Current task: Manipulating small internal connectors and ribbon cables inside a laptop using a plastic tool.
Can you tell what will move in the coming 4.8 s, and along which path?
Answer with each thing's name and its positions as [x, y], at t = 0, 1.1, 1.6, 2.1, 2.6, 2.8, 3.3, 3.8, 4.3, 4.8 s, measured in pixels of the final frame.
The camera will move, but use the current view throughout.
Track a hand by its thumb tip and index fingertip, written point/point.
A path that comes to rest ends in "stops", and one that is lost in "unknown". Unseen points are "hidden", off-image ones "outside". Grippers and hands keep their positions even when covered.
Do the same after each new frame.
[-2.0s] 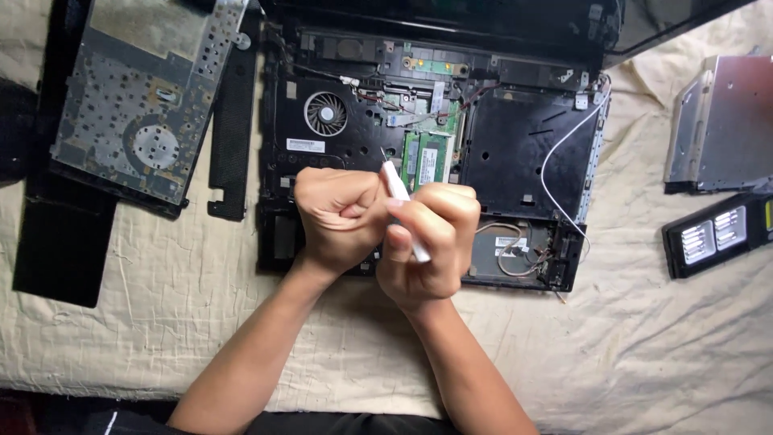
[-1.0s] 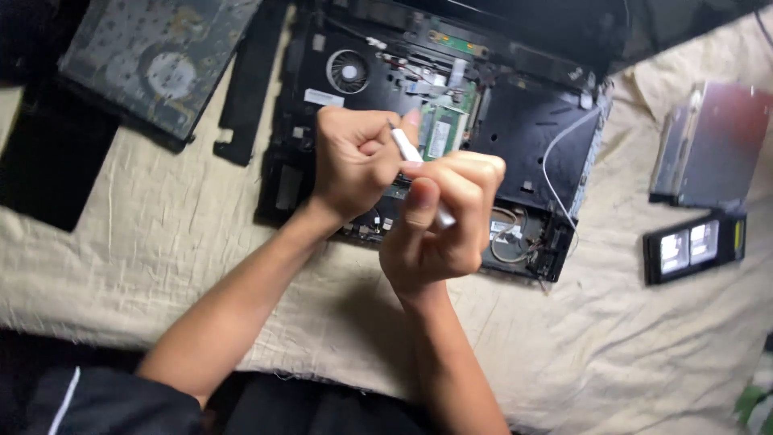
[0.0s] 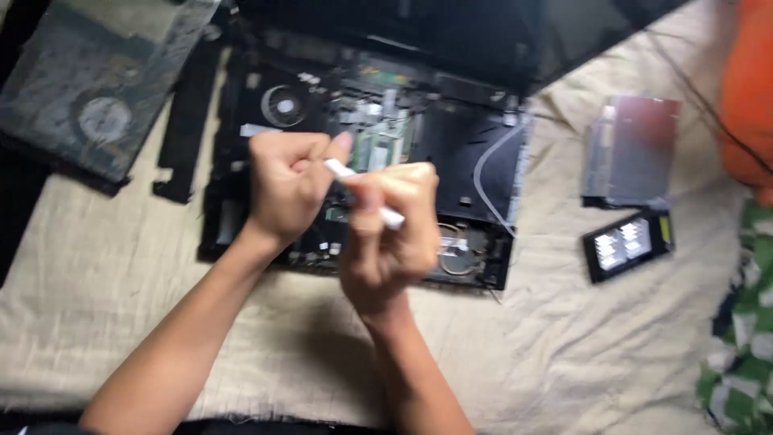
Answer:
white precision screwdriver: [361, 192] [329, 243] [328, 221] [322, 217] [337, 195] [397, 192] [415, 89] [423, 90] [419, 102] [398, 102]
left hand: [341, 133]/[298, 186] [351, 134]/[313, 189] [327, 127]/[313, 192] [346, 146]/[318, 192] [353, 145]/[329, 204] [355, 145]/[324, 202] [374, 157]/[361, 168] [346, 91]/[338, 85] [346, 96]/[346, 98] [349, 95]/[344, 94]
right hand: [363, 184]/[343, 179] [324, 224]/[299, 226] [342, 196]/[311, 212] [333, 203]/[318, 214] [364, 176]/[335, 194] [414, 162]/[380, 186] [398, 74]/[398, 74] [413, 74]/[412, 47] [413, 80]/[402, 73] [401, 86]/[388, 87]

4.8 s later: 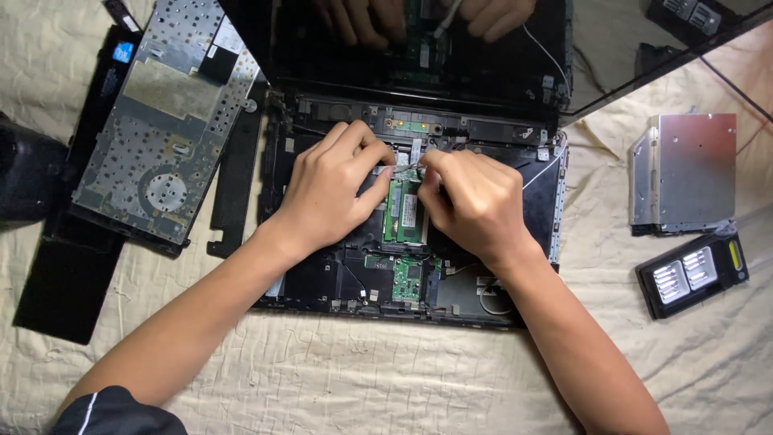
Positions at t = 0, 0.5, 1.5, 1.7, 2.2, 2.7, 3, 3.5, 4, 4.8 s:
right hand: [432, 159]/[422, 162] [435, 165]/[422, 150] [435, 160]/[423, 146] [441, 155]/[428, 139] [440, 154]/[426, 141] [436, 153]/[423, 142] [433, 153]/[423, 141] [434, 150]/[424, 152] [437, 153]/[419, 149] [430, 152]/[421, 135]

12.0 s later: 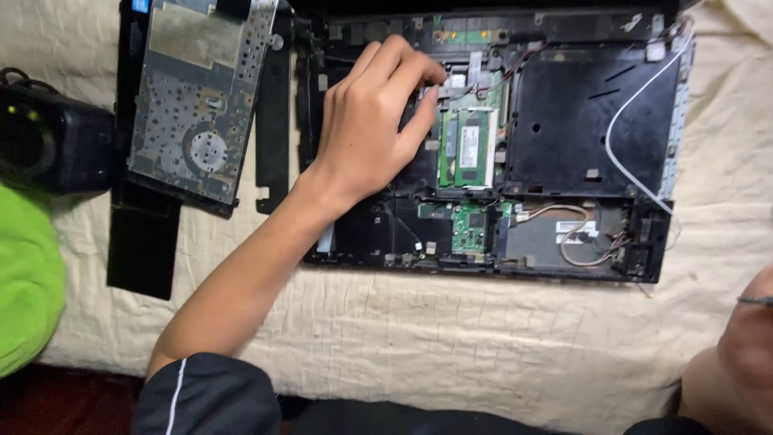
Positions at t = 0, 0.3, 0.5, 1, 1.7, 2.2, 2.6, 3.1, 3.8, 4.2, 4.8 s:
white precision screwdriver: hidden [709, 302] [611, 151] [536, 123] [553, 138] [551, 135] [548, 132] [548, 131] [536, 130] [534, 143] [540, 133]
left hand: [431, 91]/[436, 83] [421, 98]/[433, 86] [425, 92]/[433, 78] [432, 112]/[437, 99] [427, 111]/[434, 97] [470, 158]/[470, 153] [478, 201]/[483, 140] [481, 211]/[481, 146] [478, 206]/[476, 147] [468, 197]/[475, 145] [464, 184]/[480, 139]

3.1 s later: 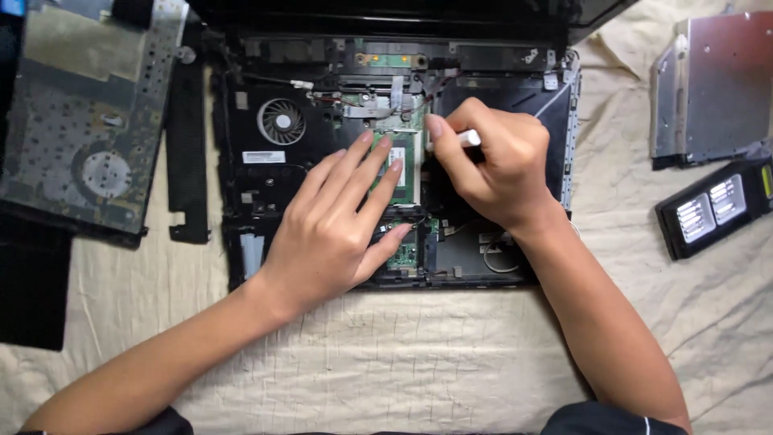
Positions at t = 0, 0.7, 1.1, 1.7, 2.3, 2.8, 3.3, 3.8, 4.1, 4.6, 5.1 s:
white precision screwdriver: [454, 141] [443, 142] [441, 156] [445, 146] [471, 133] [458, 163] [464, 150] [449, 163] [444, 176] [438, 155] [446, 166]
left hand: [405, 224]/[394, 161] [400, 221]/[389, 162] [389, 213]/[388, 161] [383, 201]/[391, 155] [362, 205]/[395, 163] [366, 208]/[392, 173] [365, 202]/[392, 170] [364, 202]/[389, 169] [365, 204]/[389, 171] stops
right hand: [433, 119]/[448, 144] [427, 117]/[434, 111] [437, 126]/[439, 97] [435, 123]/[445, 74] [450, 142]/[475, 119] [449, 145]/[459, 113] [460, 133]/[463, 119] [436, 153]/[437, 122] [429, 157]/[417, 150] [435, 142]/[425, 128] [438, 143]/[431, 128]

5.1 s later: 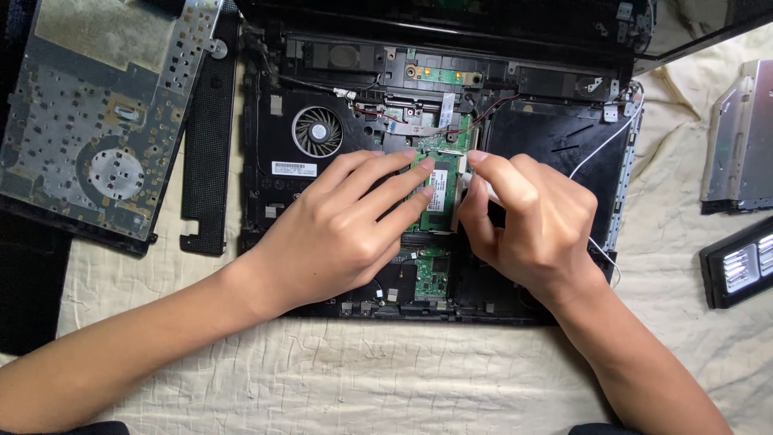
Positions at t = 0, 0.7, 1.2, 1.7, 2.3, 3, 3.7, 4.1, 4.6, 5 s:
white precision screwdriver: [490, 192] [508, 160] [509, 163] [510, 169] [511, 168] [507, 171] [503, 168] [501, 165] [492, 200] [498, 214]
left hand: [396, 225]/[425, 186] [398, 223]/[429, 186] [397, 223]/[429, 188] [395, 221]/[429, 187] [396, 223]/[427, 185] [394, 222]/[425, 185] [395, 222]/[425, 184] [405, 234]/[431, 202] [414, 251]/[443, 211] [406, 243]/[431, 221]
right hand: [483, 164]/[483, 151] [490, 147]/[509, 134] [492, 151]/[507, 135] [504, 162]/[536, 105] [494, 150]/[513, 106] [499, 148]/[498, 129] [488, 157]/[502, 129] [485, 154]/[497, 128] [480, 180]/[473, 166] [479, 202]/[464, 189]

